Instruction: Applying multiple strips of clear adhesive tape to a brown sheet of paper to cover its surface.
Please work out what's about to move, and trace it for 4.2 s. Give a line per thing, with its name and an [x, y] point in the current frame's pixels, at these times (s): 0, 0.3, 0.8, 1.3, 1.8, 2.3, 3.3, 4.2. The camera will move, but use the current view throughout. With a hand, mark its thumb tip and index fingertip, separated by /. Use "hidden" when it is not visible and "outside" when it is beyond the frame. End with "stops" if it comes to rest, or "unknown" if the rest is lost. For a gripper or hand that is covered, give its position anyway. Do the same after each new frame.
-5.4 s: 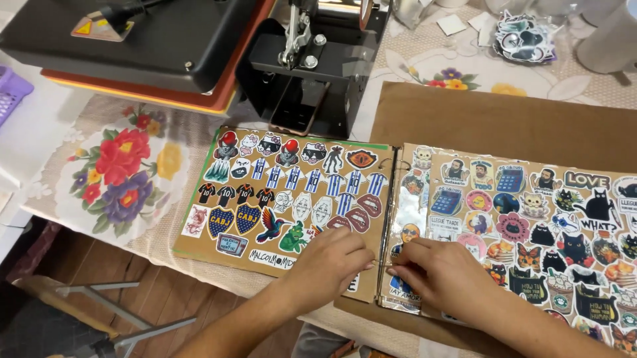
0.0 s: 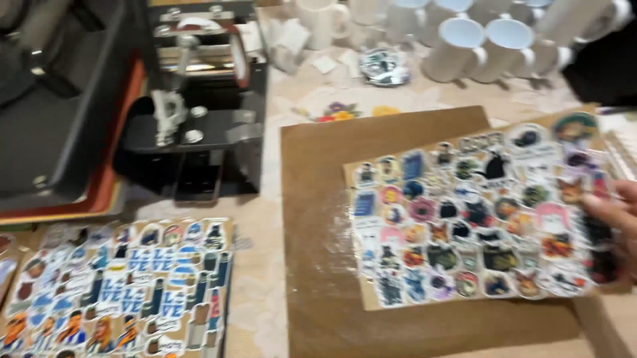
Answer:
brown paper sheet with stickers on one side: [483, 214] [475, 228] [410, 146] [436, 228] [438, 226] [427, 234] stops
left hand: [99, 261]/[85, 253] [418, 327]/[412, 267] [401, 225]/[369, 215] [371, 269]/[379, 287] [450, 269]/[437, 222] [453, 269]/[433, 231] [514, 227]/[514, 191] [511, 228]/[513, 189]
right hand: [589, 205]/[586, 192] [585, 210]/[568, 199] [587, 259]/[582, 199] [536, 222]/[548, 183] [462, 233]/[458, 196] [522, 200]/[532, 176] [518, 186]/[520, 189] [631, 206]/[614, 201]

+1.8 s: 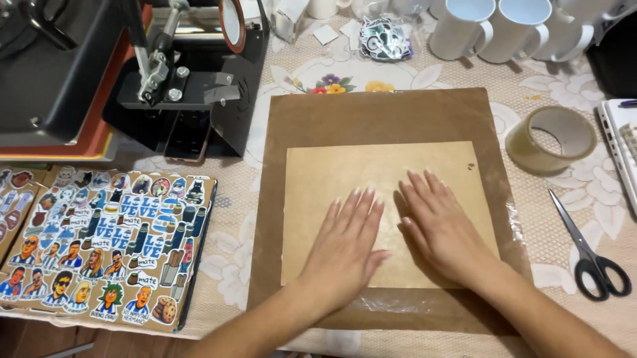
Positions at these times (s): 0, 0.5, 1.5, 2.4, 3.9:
brown paper sheet with stickers on one side: [386, 214] [375, 220] stops
roll of clear packing tape: [550, 140] [550, 140] [550, 140] [550, 140] [455, 186]
left hand: [386, 256]/[379, 210] [395, 257]/[381, 218] [463, 217]/[468, 181] [460, 218]/[468, 179] [406, 162]/[411, 131]
right hand: [405, 222]/[406, 184] [474, 190]/[488, 166] [476, 176]/[479, 179] [592, 200]/[576, 193] [447, 219]/[475, 202]

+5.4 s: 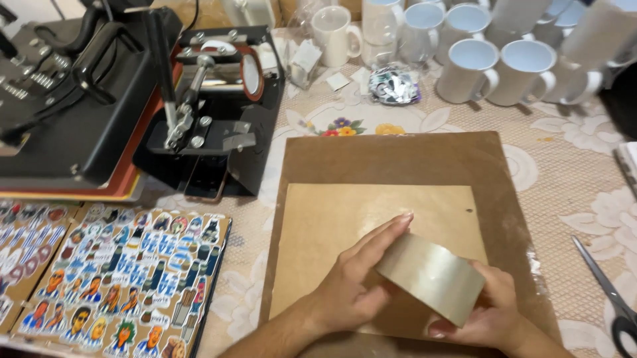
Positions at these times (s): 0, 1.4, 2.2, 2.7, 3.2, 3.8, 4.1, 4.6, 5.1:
roll of clear packing tape: [430, 278] [397, 294] [399, 294] [398, 294] [399, 294] [398, 295] [397, 294] [390, 288] [405, 276]
left hand: [384, 281]/[405, 223] [346, 284]/[380, 248] [348, 284]/[381, 249] [349, 285]/[381, 249] [349, 285]/[382, 249] [350, 283]/[381, 249] [350, 281]/[382, 250] [361, 284]/[372, 246] [359, 264]/[370, 234]
right hand: [430, 335]/[445, 270] [395, 333]/[423, 281] [399, 333]/[422, 282] [401, 330]/[427, 288] [401, 331]/[420, 281] [400, 330]/[422, 281] [400, 329]/[423, 283] [399, 336]/[425, 274] [413, 315]/[423, 277]

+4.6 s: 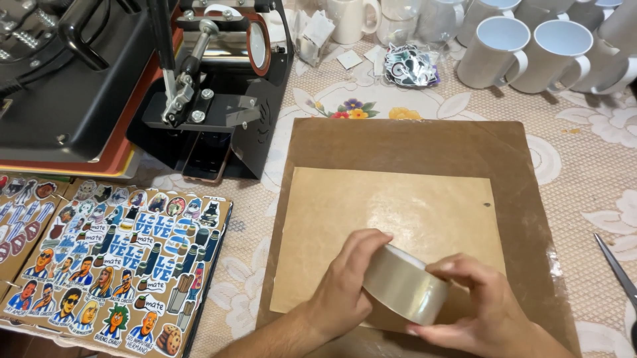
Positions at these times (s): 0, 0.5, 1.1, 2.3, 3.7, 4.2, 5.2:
roll of clear packing tape: [406, 284] [422, 273] [414, 274] [409, 275] [404, 278] [430, 294] [402, 299]
left hand: [374, 279]/[390, 239] [378, 260]/[389, 227] [379, 252]/[379, 249] [372, 247]/[374, 252] [369, 246]/[372, 252] [391, 331]/[401, 239] [418, 342]/[414, 266]
right hand: [413, 335]/[447, 272] [431, 314]/[444, 275] [433, 294]/[423, 279] [428, 295]/[419, 284] [414, 315]/[424, 279] [440, 339]/[453, 297] [450, 283]/[445, 288]

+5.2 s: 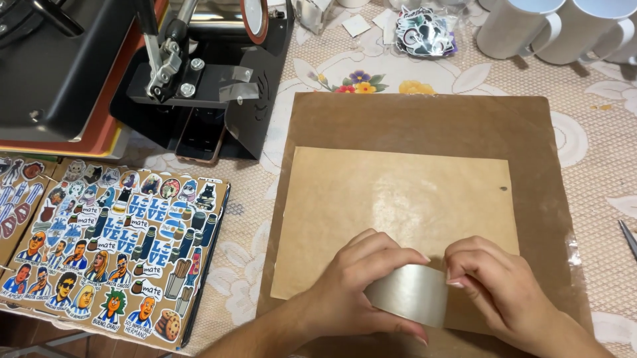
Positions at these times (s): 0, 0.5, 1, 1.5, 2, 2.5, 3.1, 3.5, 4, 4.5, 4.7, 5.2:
roll of clear packing tape: [408, 294] [406, 292] [410, 296] [416, 285] [421, 260] [412, 261] [410, 262] [412, 262] [413, 264] [461, 246] [481, 226] [533, 236]
left hand: [425, 340]/[422, 259] [416, 334]/[420, 258] [406, 318]/[419, 254] [366, 283]/[403, 233] [393, 246]/[399, 229] [379, 231]/[386, 232] [385, 232]/[387, 233] [392, 240]/[392, 232] [372, 221]/[376, 227] [336, 194]/[339, 204] [332, 192]/[336, 203] [316, 213]/[327, 211]
right hand: [459, 275]/[454, 280] [452, 288]/[447, 273] [473, 291]/[463, 297] [453, 341]/[426, 288] [419, 318]/[420, 280] [411, 318]/[410, 275] [410, 317]/[405, 274] [412, 317]/[409, 274] [425, 318]/[434, 253] [482, 277]/[488, 231] [525, 234]/[514, 203] [571, 232]/[557, 214]

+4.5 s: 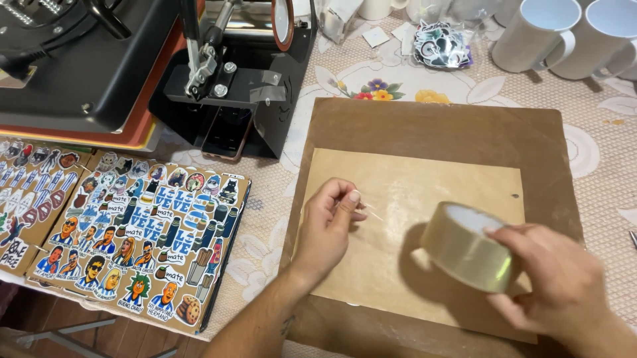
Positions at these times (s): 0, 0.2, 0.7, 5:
roll of clear packing tape: [472, 247] [492, 229] [542, 242] hidden
left hand: [354, 192]/[356, 202] [351, 190]/[354, 201] [335, 208]/[345, 208] [317, 161]/[317, 163]
right hand: [491, 277]/[498, 233] [534, 237]/[524, 206] [579, 239]/[566, 221] unknown

